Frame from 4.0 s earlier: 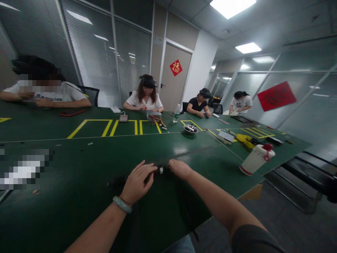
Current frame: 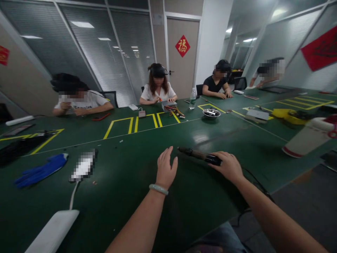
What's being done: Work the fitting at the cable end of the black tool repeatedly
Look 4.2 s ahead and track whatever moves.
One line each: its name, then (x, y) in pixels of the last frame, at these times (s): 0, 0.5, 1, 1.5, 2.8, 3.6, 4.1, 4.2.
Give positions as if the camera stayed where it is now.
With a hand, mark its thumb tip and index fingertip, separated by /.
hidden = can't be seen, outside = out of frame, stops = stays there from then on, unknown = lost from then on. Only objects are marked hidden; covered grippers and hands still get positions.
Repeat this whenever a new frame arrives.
black corded electric screwdriver: (200, 155) (158, 173) stops
left hand: (176, 158)/(173, 148) (176, 160)/(179, 152) (181, 163)/(184, 159) (188, 172)/(187, 168) (187, 168)/(187, 167) (186, 167)/(186, 166) (188, 167)/(187, 163) (186, 166)/(188, 161)
right hand: (211, 163)/(211, 155) (172, 176)/(171, 166) (209, 169)/(205, 162) (205, 177)/(206, 174) (193, 166)/(192, 165) (191, 165)/(191, 167) (190, 165)/(190, 164) (191, 161)/(190, 159)

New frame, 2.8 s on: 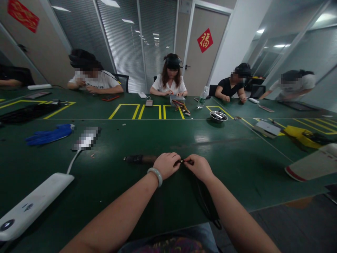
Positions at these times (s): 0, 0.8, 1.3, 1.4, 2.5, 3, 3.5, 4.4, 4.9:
black corded electric screwdriver: (152, 160) (152, 160) (151, 160) (152, 159) (240, 156) (240, 156) (240, 156) (233, 153) (182, 155)
left hand: (180, 164)/(180, 162) (179, 163)/(179, 162) (181, 163)/(181, 158) (179, 161)/(182, 157) (177, 163)/(176, 152) unknown
right hand: (186, 163)/(185, 162) (184, 162)/(184, 164) (184, 162)/(184, 160) (186, 158)/(185, 157) (207, 156)/(208, 147) unknown

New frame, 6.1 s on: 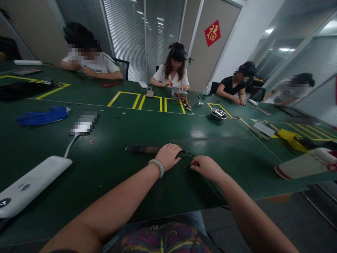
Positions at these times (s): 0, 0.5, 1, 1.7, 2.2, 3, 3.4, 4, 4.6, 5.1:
black corded electric screwdriver: (154, 150) (155, 150) (154, 149) (154, 149) (154, 149) (216, 151) (227, 153) stops
left hand: (181, 157)/(182, 151) (180, 155)/(181, 152) (182, 153)/(181, 152) (181, 153)/(181, 153) (180, 153)/(181, 150) (177, 150)/(176, 141) (177, 152)/(174, 143) (170, 155)/(175, 144) (169, 157)/(178, 146) (168, 157)/(175, 148)
right hand: (192, 167)/(192, 166) (188, 151)/(188, 151) (188, 155)/(187, 154) (187, 154)/(186, 153) (186, 152)/(183, 152) (238, 168)/(238, 170) (243, 174)/(245, 175) (159, 155)/(153, 150) (161, 156)/(155, 151) (162, 156)/(157, 150)

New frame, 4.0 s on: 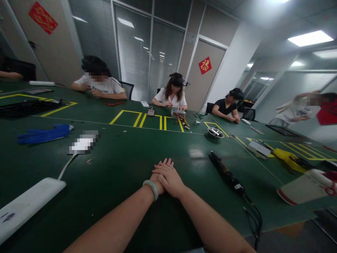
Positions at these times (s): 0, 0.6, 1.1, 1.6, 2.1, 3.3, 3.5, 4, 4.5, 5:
black corded electric screwdriver: (227, 174) (227, 174) (227, 174) (229, 174) (225, 170) (156, 176) stops
left hand: (170, 176)/(175, 164) (168, 179)/(178, 166) (167, 178)/(175, 168) (176, 175)/(175, 164) (176, 175)/(175, 164) (181, 174)/(182, 166) (184, 184)/(184, 175) (182, 183)/(181, 178) stops
right hand: (159, 176)/(153, 171) (161, 178)/(155, 172) (162, 178)/(157, 171) (210, 163)/(215, 157) (227, 176)/(232, 177) (182, 184)/(181, 176) (195, 197)/(196, 194) (186, 184)/(186, 186) (189, 176)/(189, 173) (188, 178)/(189, 177)

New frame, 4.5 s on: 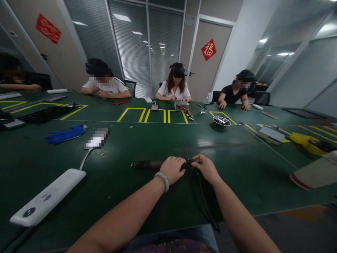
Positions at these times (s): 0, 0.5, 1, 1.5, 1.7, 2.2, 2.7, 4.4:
black corded electric screwdriver: (160, 165) (160, 165) (159, 165) (159, 165) (159, 164) (158, 165) (157, 165) (228, 159)
right hand: (192, 164)/(192, 161) (191, 165)/(192, 165) (192, 166)/(194, 167) (190, 166)/(193, 168) (190, 166)/(192, 167) (190, 166)/(191, 168) (190, 166)/(190, 165) (161, 167)/(156, 158)

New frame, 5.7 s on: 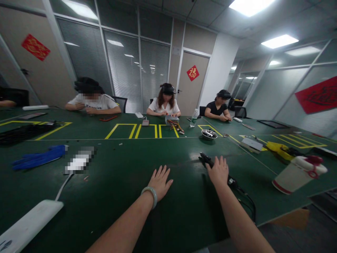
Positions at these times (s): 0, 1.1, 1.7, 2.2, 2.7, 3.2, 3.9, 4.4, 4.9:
black corded electric screwdriver: (217, 171) (157, 188) (153, 186) (156, 186) (155, 186) (155, 184) (157, 184) stops
left hand: (172, 180)/(171, 170) (179, 180)/(183, 171) (181, 187)/(182, 177) (182, 191)/(183, 185) (182, 190)/(182, 185) (184, 188)/(182, 183) stops
right hand: (207, 164)/(215, 158) (171, 188)/(169, 179) (190, 199)/(191, 188) (203, 204)/(201, 203) (188, 183)/(188, 185) (186, 184)/(186, 184) (190, 183)/(188, 180) (191, 182)/(188, 180) (189, 184)/(186, 183)

